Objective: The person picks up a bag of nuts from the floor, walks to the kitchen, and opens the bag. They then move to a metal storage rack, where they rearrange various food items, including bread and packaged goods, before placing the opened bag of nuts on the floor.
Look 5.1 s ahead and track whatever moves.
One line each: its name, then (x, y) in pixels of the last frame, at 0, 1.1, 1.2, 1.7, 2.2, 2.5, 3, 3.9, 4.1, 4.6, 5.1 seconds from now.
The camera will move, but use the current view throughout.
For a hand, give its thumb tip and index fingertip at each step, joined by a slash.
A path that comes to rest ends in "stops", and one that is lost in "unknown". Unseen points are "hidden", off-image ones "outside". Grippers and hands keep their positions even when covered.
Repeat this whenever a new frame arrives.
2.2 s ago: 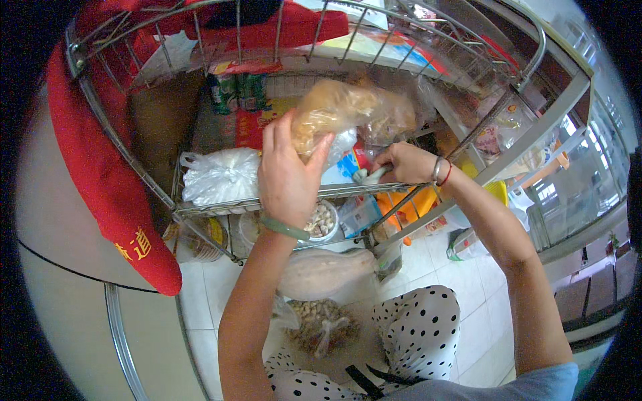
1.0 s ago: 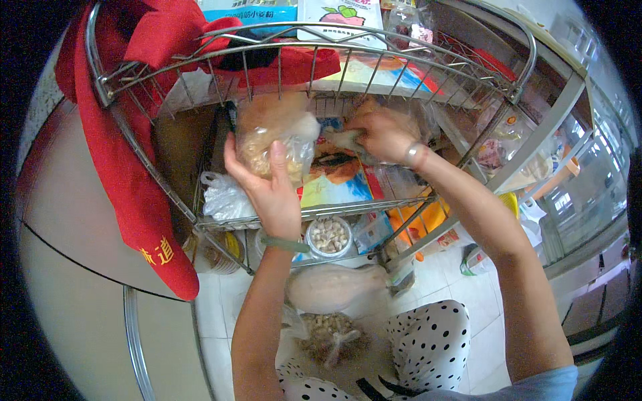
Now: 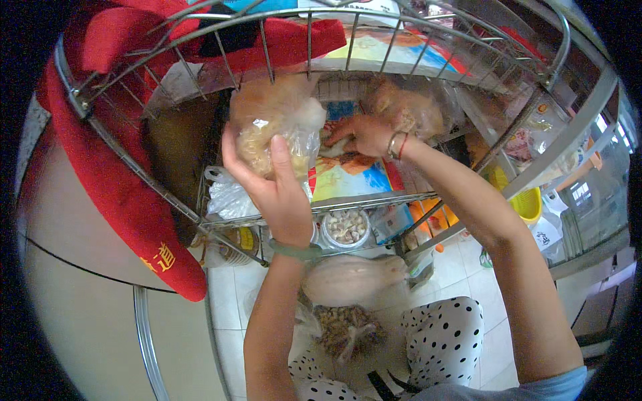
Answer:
clear plastic bags of bread and white food: (275, 125) (381, 181) (382, 181) (383, 180) (381, 182) (383, 180) (379, 181) (294, 130) (301, 132) (313, 132) (320, 134)
pale green cleaning cloth: (336, 147) (248, 139) (251, 139) (318, 146) (346, 140) (302, 113) (330, 129) (394, 171) (410, 181) (416, 186) (416, 186)
clear bag of brown food: (409, 110) (409, 110) (409, 110) (409, 110) (409, 110) (409, 110) (409, 110) (409, 110) (409, 110) (409, 110) (421, 104)
left hand: (278, 138)/(232, 127) (365, 217)/(360, 161) (367, 217)/(364, 161) (370, 211)/(363, 159) (366, 210)/(359, 161) (366, 213)/(360, 161) (367, 215)/(361, 162) (282, 142)/(264, 127) (288, 141)/(269, 125) (296, 140)/(275, 126) (308, 144)/(284, 126)
right hand: (349, 151)/(331, 143) (272, 136)/(252, 134) (273, 138)/(254, 137) (336, 149)/(322, 145) (364, 141)/(350, 133) (324, 113)/(312, 108) (344, 106)/(338, 101) (411, 180)/(396, 182) (416, 188)/(404, 182) (390, 165)/(393, 155) (368, 107)/(370, 91)

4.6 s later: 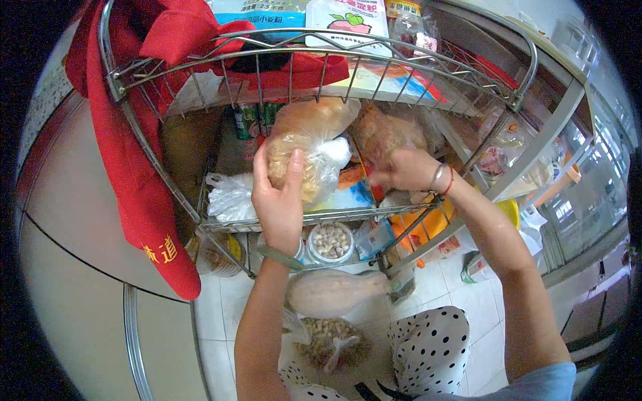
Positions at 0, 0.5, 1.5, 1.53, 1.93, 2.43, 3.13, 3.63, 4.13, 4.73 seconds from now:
clear plastic bags of bread and white food: (309, 147) (315, 150) (319, 150) (322, 151) (328, 147) (320, 147) (318, 151) stops
pale green cleaning cloth: (398, 199) (398, 199) (382, 173) (382, 176) (391, 184) (345, 198) (345, 204) (366, 190) (366, 196) (384, 173)
clear bag of brown food: (391, 135) (404, 128) (397, 134) stops
left hand: (295, 153)/(275, 140) (305, 157)/(283, 140) (308, 157)/(287, 140) (309, 157)/(287, 140) (319, 154)/(295, 138) (309, 154)/(287, 140) stops
right hand: (373, 182)/(377, 174) (355, 130)/(357, 115) (400, 179)/(400, 177) (400, 181)/(400, 179) (397, 195)/(394, 182) (340, 204)/(337, 191) (359, 211)/(341, 214) (386, 187)/(373, 188) (382, 201)/(371, 205) (397, 183)/(398, 180)

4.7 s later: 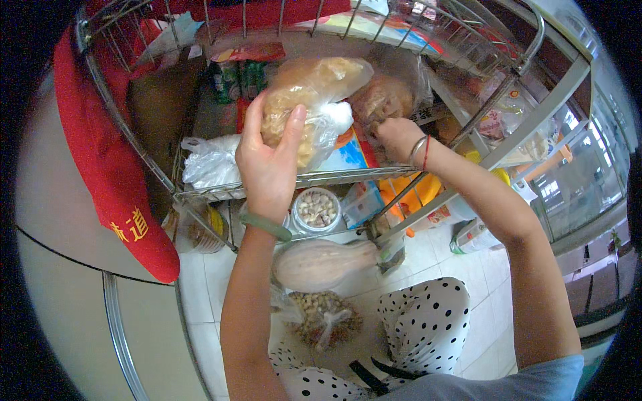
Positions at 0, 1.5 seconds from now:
clear plastic bags of bread and white food: (311, 105) (393, 136)
pale green cleaning cloth: (374, 134) (426, 184)
left hand: (299, 109)/(274, 95) (387, 159)/(385, 126)
right hand: (387, 146)/(388, 143) (436, 174)/(417, 158)

